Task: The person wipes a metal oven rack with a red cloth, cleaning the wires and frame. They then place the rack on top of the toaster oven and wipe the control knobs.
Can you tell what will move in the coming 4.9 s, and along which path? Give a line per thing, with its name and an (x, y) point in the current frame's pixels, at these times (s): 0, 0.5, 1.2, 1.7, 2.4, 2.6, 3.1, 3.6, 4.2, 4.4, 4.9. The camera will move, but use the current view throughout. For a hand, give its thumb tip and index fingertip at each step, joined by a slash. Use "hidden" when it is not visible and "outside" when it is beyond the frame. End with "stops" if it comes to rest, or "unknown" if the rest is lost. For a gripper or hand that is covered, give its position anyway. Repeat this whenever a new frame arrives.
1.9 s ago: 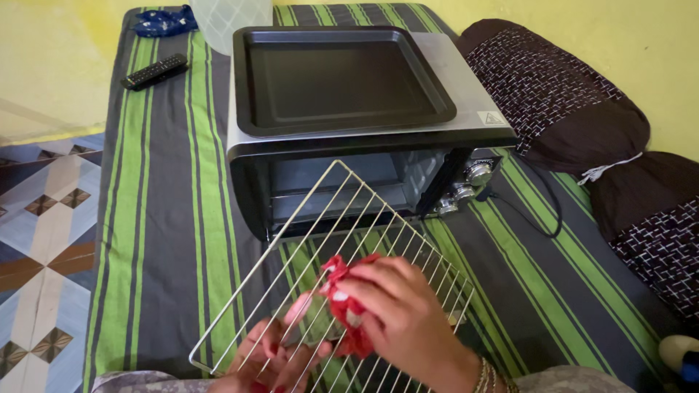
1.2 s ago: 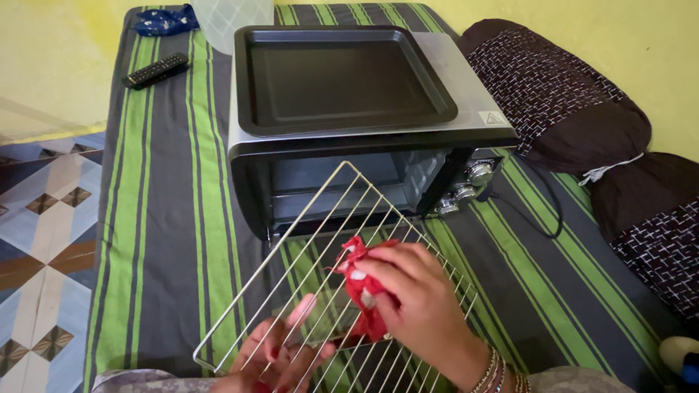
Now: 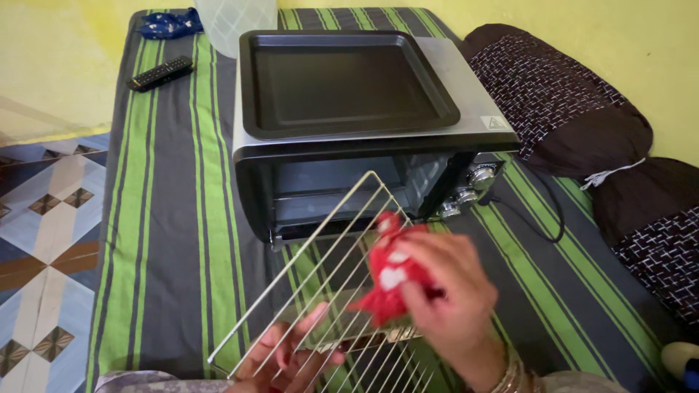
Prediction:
metal wire oven rack: (352, 308) (346, 304) (330, 298) (311, 300) (321, 304) (315, 307) (326, 296) (317, 303) (314, 296) (303, 290) (284, 278)
red cloth with white spots: (393, 273) (344, 308) (342, 300) (315, 321) (341, 293) (317, 333) (392, 258) (335, 334) (408, 262) (379, 296) (366, 322)
left hand: (286, 359)/(277, 363) (274, 357)/(276, 365) (264, 356)/(267, 362) (239, 348)/(245, 352) (250, 329)/(255, 331) (248, 329)/(253, 331) (246, 329)/(251, 329) (239, 329)/(244, 328) (213, 333)/(218, 329) (217, 333)/(221, 330) (205, 334)/(210, 329)
right hand: (405, 269)/(402, 243) (357, 318)/(341, 286) (341, 309)/(331, 296) (310, 359)/(301, 313) (341, 324)/(326, 289) (301, 362)/(298, 337) (396, 273)/(384, 237) (320, 353)/(324, 342) (414, 282)/(400, 249) (387, 317)/(370, 290) (372, 345)/(370, 329)

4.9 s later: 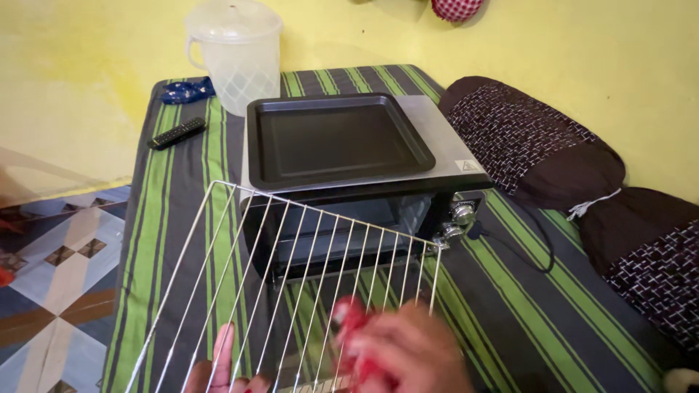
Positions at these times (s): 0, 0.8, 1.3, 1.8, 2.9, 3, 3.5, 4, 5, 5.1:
metal wire oven rack: (286, 308) (256, 303) (258, 300) (237, 298) (402, 344) (399, 344) (414, 323) (331, 227) (346, 158) (342, 164)
red cloth with white spots: (356, 341) (345, 355) (408, 290) (379, 359) (480, 246) (463, 255) (383, 346) (513, 261) (445, 230) (446, 233)
left hand: (214, 362)/(218, 358) (179, 363)/(183, 356) (185, 368)/(189, 360) (140, 364)/(143, 355) (317, 385)/(322, 374) (324, 385)/(329, 374) (316, 362)/(321, 348) (239, 307)/(241, 289) (294, 216)/(286, 187) (300, 221)/(290, 181)
right hand: (362, 361)/(360, 346) (336, 382)/(335, 363) (411, 289)/(398, 274) (377, 363)/(372, 343) (484, 247)/(502, 213) (459, 258)/(471, 223) (375, 360)/(377, 319) (523, 237)/(501, 232) (462, 203)/(442, 197) (460, 204)/(440, 202)

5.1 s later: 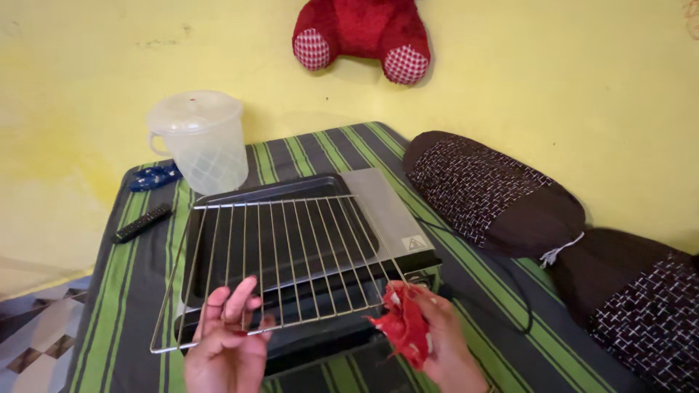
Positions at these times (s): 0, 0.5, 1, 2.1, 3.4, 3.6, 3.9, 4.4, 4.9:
metal wire oven rack: (282, 262) (275, 258) (271, 259) (290, 246) (270, 232) (271, 231) (268, 234) stops
red cloth with white spots: (402, 322) (405, 335) (430, 339) (421, 340) (395, 351) (395, 351) (394, 352) (392, 349) (389, 349)
left hand: (235, 335)/(225, 289) (218, 349)/(207, 285) (210, 370)/(204, 321) (150, 313)/(182, 282) (155, 269)/(177, 260) (163, 264)/(180, 256) (170, 269)/(180, 265) (161, 283)/(157, 270) (168, 289)/(161, 275)
right hand: (412, 289)/(394, 286) (412, 299)/(394, 288) (432, 303)/(414, 291) (440, 297)/(412, 277) (402, 316)/(386, 311) (402, 317)/(387, 312) (399, 317)/(385, 312) (396, 321)/(383, 317) (397, 320)/(390, 318)

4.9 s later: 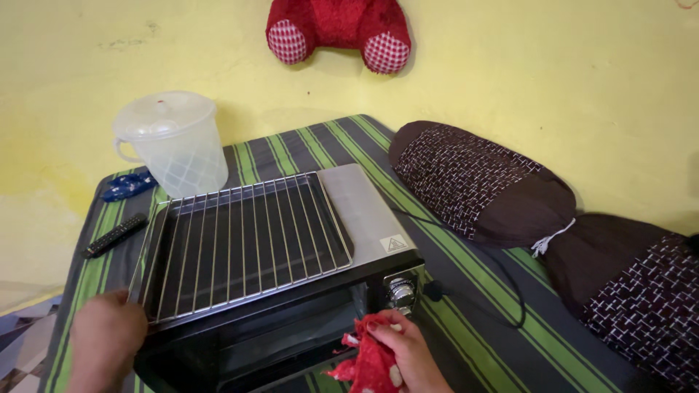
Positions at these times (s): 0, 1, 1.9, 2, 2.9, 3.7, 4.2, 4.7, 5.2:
red cloth with white spots: (369, 355) (378, 330) (390, 277) (376, 283) (230, 342) (394, 278) (393, 290) (391, 291) (377, 293)
left hand: (130, 307)/(124, 292) (204, 306)/(181, 281) (152, 344)/(148, 335) (151, 344)/(149, 336) (156, 345)/(152, 336) (152, 351)/(149, 339) (140, 354)/(137, 345) (148, 355)/(136, 341) (154, 360)/(137, 344)
right hand: (376, 324)/(370, 322) (390, 324)/(381, 301) (402, 278)/(403, 249) (388, 287)/(389, 255) (247, 350)/(225, 324) (402, 279)/(414, 246) (404, 275)/(408, 259) (402, 280)/(406, 272) (384, 284)/(383, 279)

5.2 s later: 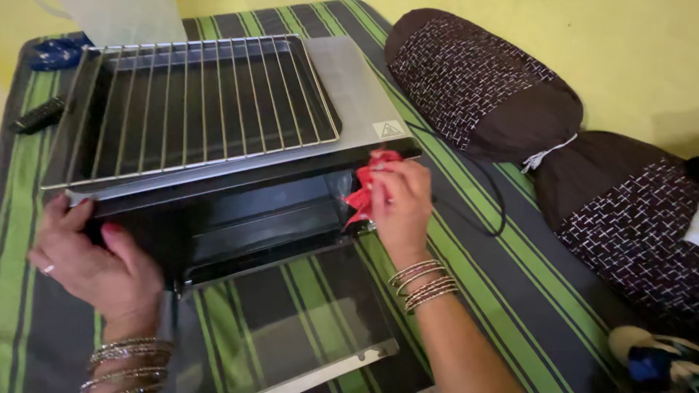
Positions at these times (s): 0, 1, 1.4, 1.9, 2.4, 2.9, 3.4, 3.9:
red cloth with white spots: (370, 188) (388, 177) (381, 182) (378, 182) (392, 182) (390, 182) (383, 185) (377, 183)
left hand: (111, 231)/(88, 211) (348, 207)/(341, 154) (355, 220)/(340, 151) (370, 232)/(337, 154) (376, 224)/(338, 153) (373, 220)/(339, 155) stops
right hand: (379, 180)/(379, 173) (389, 186)/(397, 168) (380, 189)/(384, 173) (379, 191)/(377, 177) (393, 182)/(400, 166) (390, 182)/(399, 169) (386, 185)/(392, 171) (378, 190)/(380, 179)

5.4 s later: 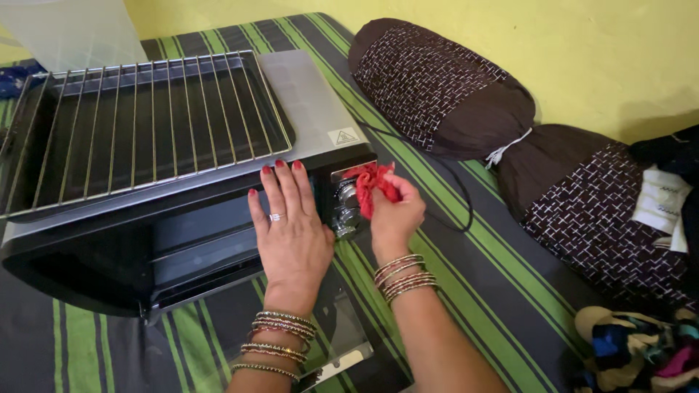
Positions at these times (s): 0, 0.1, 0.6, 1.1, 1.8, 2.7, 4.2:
red cloth with white spots: (372, 184) (374, 191) (353, 213) (367, 215) (346, 219) stops
left hand: (322, 226)/(292, 163) (322, 226)/(292, 164) (317, 219)/(291, 162) (310, 217)/(296, 165) (311, 217)/(294, 167) (314, 215)/(294, 165) (317, 214)/(294, 166)
right hand: (377, 189)/(387, 177) (376, 194)/(387, 184) (351, 216)/(361, 205) (369, 215)/(387, 200) (353, 212)/(362, 207) (348, 210)/(357, 208) (346, 206)/(356, 205)

